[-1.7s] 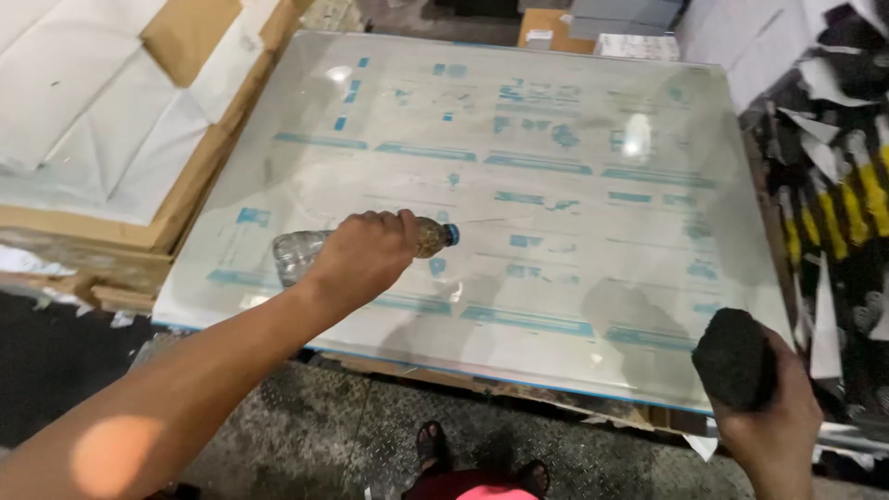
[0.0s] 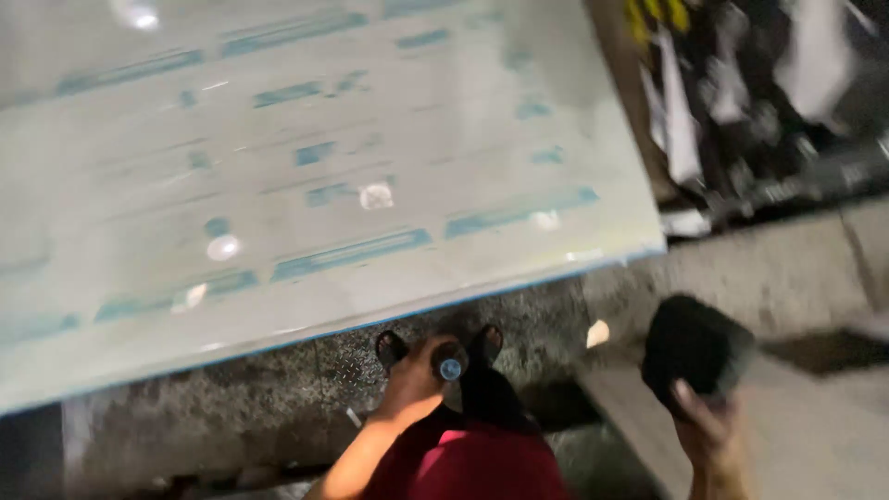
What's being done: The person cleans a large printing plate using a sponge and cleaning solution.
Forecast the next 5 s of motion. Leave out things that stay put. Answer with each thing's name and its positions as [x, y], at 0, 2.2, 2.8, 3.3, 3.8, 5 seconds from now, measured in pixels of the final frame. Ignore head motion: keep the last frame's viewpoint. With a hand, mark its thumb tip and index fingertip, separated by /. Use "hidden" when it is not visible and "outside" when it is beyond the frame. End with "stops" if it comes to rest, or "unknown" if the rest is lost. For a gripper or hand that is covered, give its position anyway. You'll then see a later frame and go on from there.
black sponge: [694, 351] hidden outside [186, 3] outside [175, 202]
large printing plate with blue markings: [264, 125] [264, 125] [264, 125] [319, 55] [311, 52] [318, 63]
left hand: [453, 376]/[451, 338] outside outside outside outside outside

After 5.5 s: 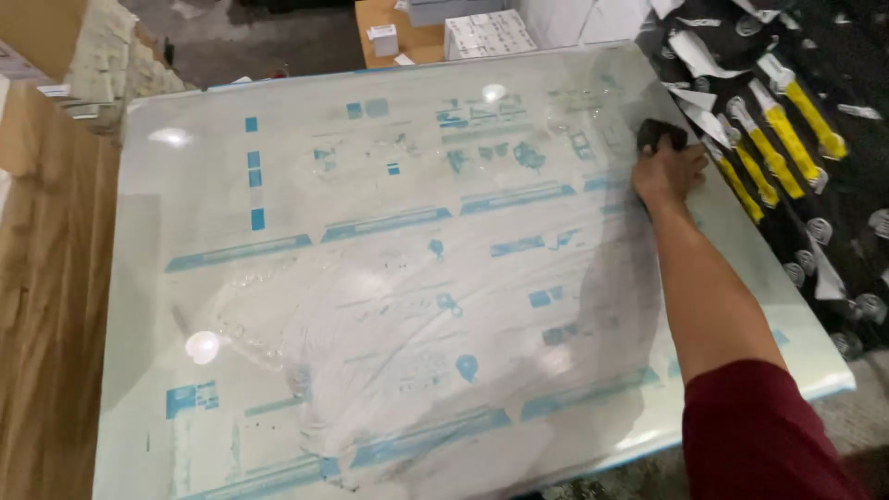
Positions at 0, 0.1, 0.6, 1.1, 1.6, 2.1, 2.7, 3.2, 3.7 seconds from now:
black sponge: [661, 139] [632, 99] [218, 160] [156, 164] [161, 241] [153, 300] [240, 243] [398, 282] [460, 357]
large printing plate with blue markings: [450, 248] [451, 245] [458, 231] [381, 241] [386, 251] [373, 282] [353, 318] [335, 316] [406, 282]
right hand: [649, 149]/[666, 140] [619, 107]/[635, 96] [233, 180]/[215, 160] [179, 185]/[158, 163] [190, 267]/[159, 248] [190, 319]/[154, 302] [260, 276]/[241, 246] [415, 311]/[404, 279] [486, 402]/[463, 358]

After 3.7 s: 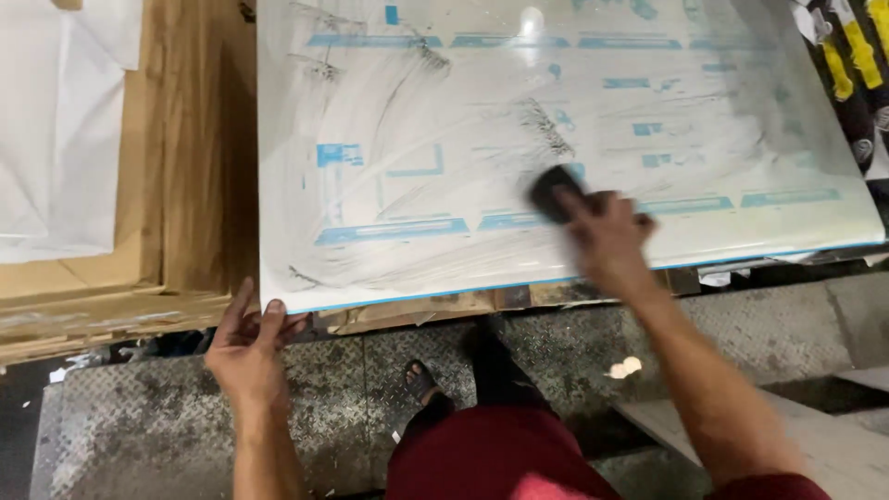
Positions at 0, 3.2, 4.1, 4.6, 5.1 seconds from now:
black sponge: [557, 194] [710, 35] [606, 134] [640, 179] [391, 226]
large printing plate with blue markings: [556, 90] [559, 113] [586, 102] [572, 108] [576, 102]
left hand: [278, 305]/[256, 282] [272, 317]/[255, 286] [303, 297]/[280, 270] [296, 298]/[277, 270] [304, 294]/[284, 264]
right hand: [571, 237]/[560, 196] [682, 51]/[703, 29] [604, 172]/[612, 140] [645, 216]/[645, 182] [409, 271]/[402, 225]

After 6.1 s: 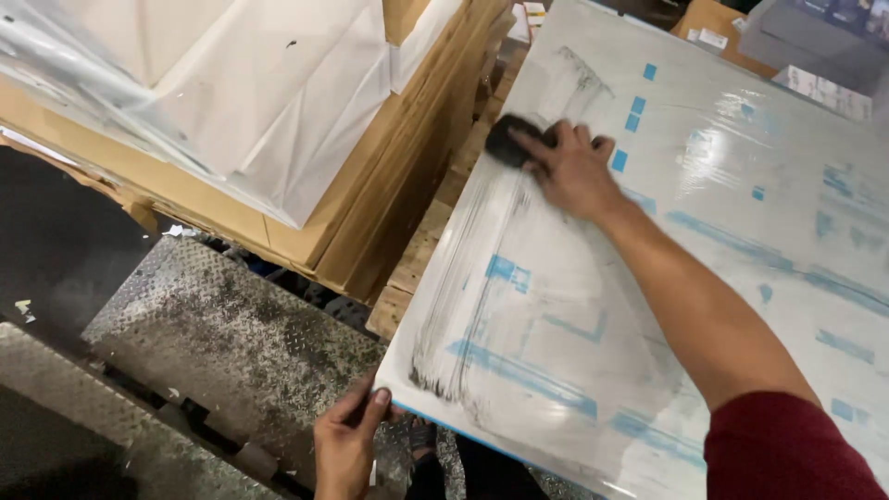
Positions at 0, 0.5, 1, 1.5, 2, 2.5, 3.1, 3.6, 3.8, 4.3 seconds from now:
black sponge: [515, 142] [519, 96] [447, 303] [590, 111] [622, 117] [589, 2] [796, 120] outside outside [716, 105]
large printing plate with blue markings: [708, 285] [674, 232] [701, 276] [684, 305] [732, 318] [705, 273] [760, 335] [662, 327] [660, 325] [732, 335]
left hand: [388, 392]/[385, 368] [386, 398]/[380, 377] [396, 393]/[392, 371] [343, 431]/[349, 407] [455, 204]/[465, 197] [461, 207]/[468, 197] [461, 211]/[471, 186] [419, 193]/[410, 189] [420, 193]/[421, 179] [447, 214]/[456, 191]
right hand: [530, 170]/[514, 136] [538, 107]/[527, 82] [483, 316]/[457, 288] [592, 143]/[591, 110] [616, 152]/[623, 114] [579, 24]/outside [781, 153]/[802, 131] outside outside [694, 126]/[712, 104]

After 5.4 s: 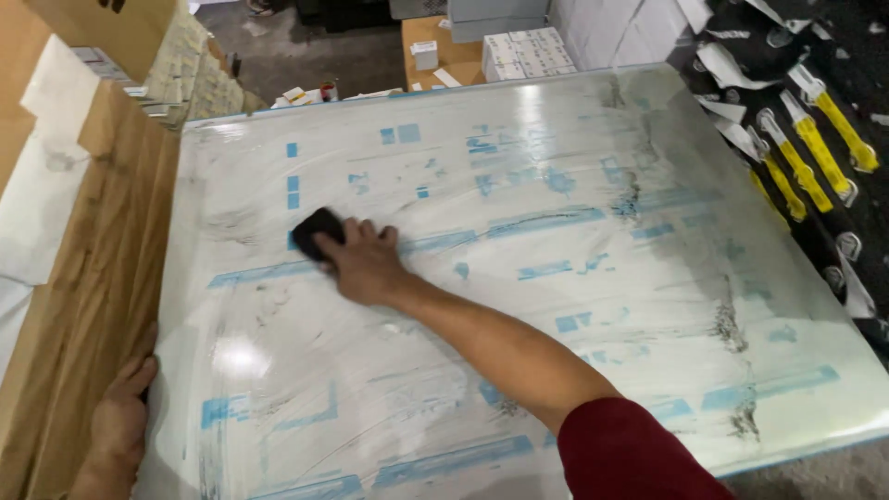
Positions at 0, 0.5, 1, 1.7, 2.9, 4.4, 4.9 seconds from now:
black sponge: [318, 235] [651, 158] [315, 290] [247, 364] [712, 323] [690, 321] [579, 274]
large printing plate with blue markings: [493, 271] [474, 262] [472, 258] [487, 266] [485, 269] [479, 282] [456, 264]
left hand: [151, 360]/[159, 330] [156, 356]/[163, 328] [155, 350]/[160, 322] [167, 353]/[172, 321] [179, 357]/[179, 326] [105, 451]/[136, 434] outside
right hand: [336, 258]/[328, 231] [624, 182]/[631, 159] [351, 306]/[330, 281] [294, 389]/[272, 352] [686, 346]/[706, 318] [678, 354]/[687, 318] [600, 305]/[577, 275]

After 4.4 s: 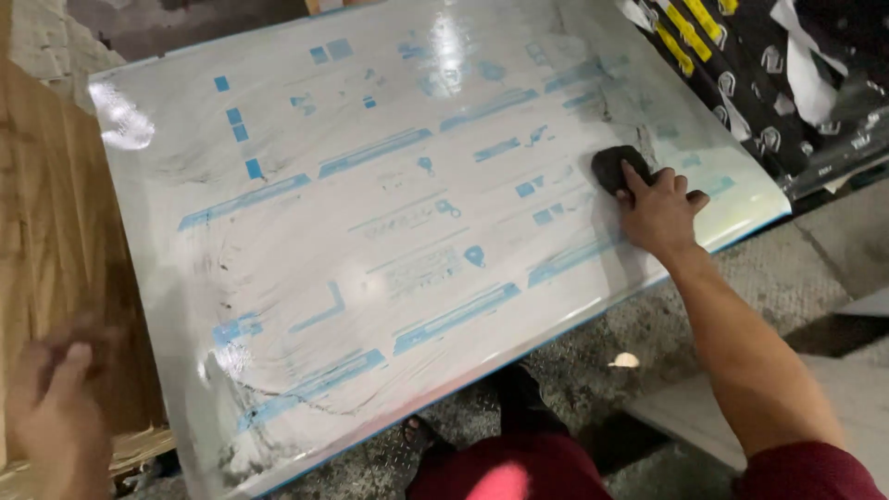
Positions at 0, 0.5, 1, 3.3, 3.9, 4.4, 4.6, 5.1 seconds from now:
black sponge: [621, 169] [526, 153] [312, 371] [632, 75] [643, 112] [678, 212] [659, 161] [649, 237]
large printing plate with blue markings: [438, 174] [414, 158] [389, 167] [379, 199] [426, 181] [449, 182] [442, 180] [441, 185]
left hand: [100, 356]/[127, 343] [418, 378]/[417, 369] [400, 373]/[394, 379] [320, 428]/[325, 415] [420, 421]/[402, 401] [630, 315]/[624, 312] [625, 316]/[625, 317] [630, 314]/[624, 308]
right hand: [615, 199]/[618, 169] [547, 178]/[524, 155] [353, 383]/[305, 373] [641, 91]/[631, 72] [650, 132]/[636, 108] [705, 243]/[679, 217] [679, 184]/[657, 160] [670, 255]/[644, 240]

